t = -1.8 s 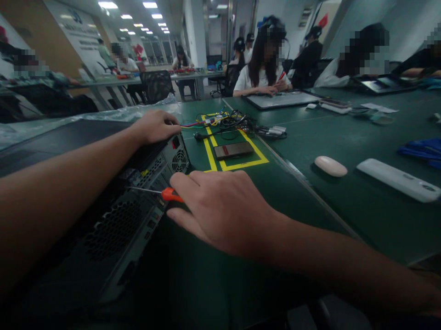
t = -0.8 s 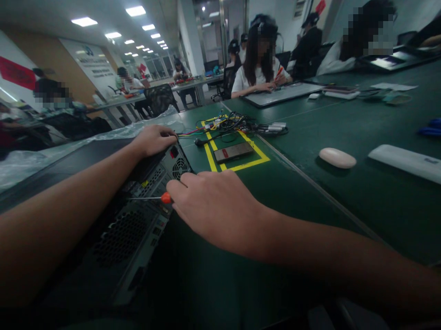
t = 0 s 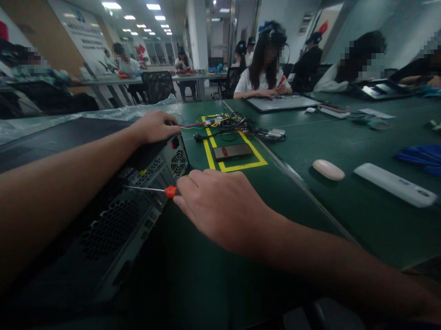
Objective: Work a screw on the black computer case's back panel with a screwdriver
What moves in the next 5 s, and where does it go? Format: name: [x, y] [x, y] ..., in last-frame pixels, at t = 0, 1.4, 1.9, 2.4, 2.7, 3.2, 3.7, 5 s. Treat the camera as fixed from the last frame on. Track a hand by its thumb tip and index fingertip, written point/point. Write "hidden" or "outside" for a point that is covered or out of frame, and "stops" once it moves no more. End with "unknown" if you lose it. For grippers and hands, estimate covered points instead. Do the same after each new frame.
right hand: [180, 193]/[186, 200] [176, 195]/[188, 204] [177, 191]/[180, 193] [182, 189]/[185, 197] [182, 192]/[191, 199] [186, 187]/[184, 192] [187, 189]/[190, 196] [185, 192]/[190, 201]

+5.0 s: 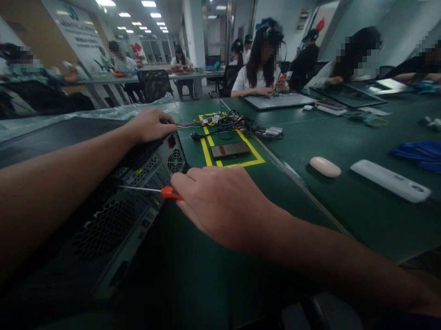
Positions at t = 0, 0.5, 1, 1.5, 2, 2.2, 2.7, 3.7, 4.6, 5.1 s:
right hand: [180, 190]/[186, 199] [173, 194]/[185, 204] [178, 186]/[179, 194] [176, 186]/[181, 193] [165, 201]/[178, 191] [180, 187]/[181, 192] [180, 190]/[185, 194] [174, 189]/[177, 195] [169, 193]/[179, 194] [181, 183]/[182, 189]

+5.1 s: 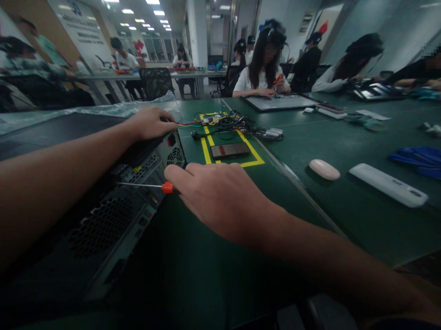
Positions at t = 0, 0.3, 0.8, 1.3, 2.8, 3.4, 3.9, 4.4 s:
right hand: [180, 182]/[181, 188] [180, 183]/[182, 190] [180, 184]/[182, 192] [171, 197]/[181, 204] [174, 186]/[176, 197] [176, 182]/[172, 185] [176, 183]/[178, 190] [173, 192]/[179, 201]

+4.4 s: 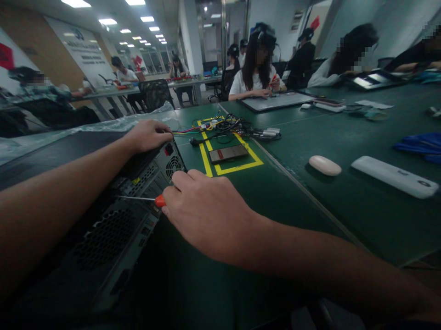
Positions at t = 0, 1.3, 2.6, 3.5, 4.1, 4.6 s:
right hand: [168, 200]/[175, 207] [167, 194]/[171, 202] [169, 189]/[170, 194] [173, 189]/[176, 197] [174, 190]/[178, 197] [169, 201]/[177, 212]

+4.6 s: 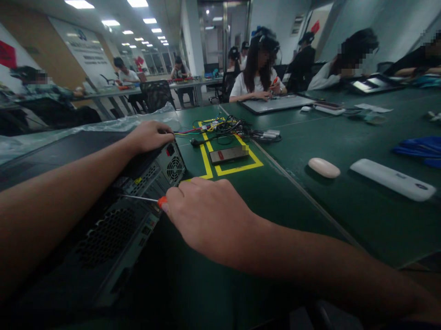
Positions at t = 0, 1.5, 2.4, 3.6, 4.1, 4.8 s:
right hand: [170, 202]/[177, 213] [173, 195]/[175, 204] [169, 195]/[169, 193] [177, 194]/[175, 196] [175, 195]/[178, 200] [171, 199]/[172, 201]

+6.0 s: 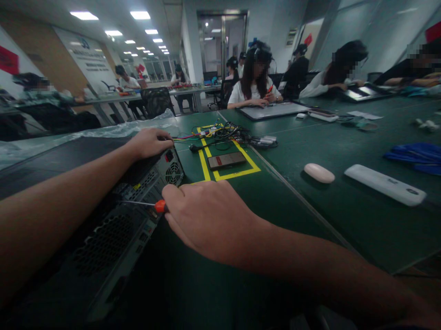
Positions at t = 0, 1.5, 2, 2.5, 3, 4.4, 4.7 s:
left hand: [171, 143]/[174, 145] [172, 143]/[173, 146] [171, 143]/[174, 146] [172, 145]/[173, 143] [158, 142]/[154, 150] stops
right hand: [171, 202]/[176, 207] [177, 199]/[176, 205] [175, 204]/[179, 209] [169, 207]/[165, 207] [168, 206]/[169, 212] [174, 202]/[174, 207] [173, 204]/[176, 209]

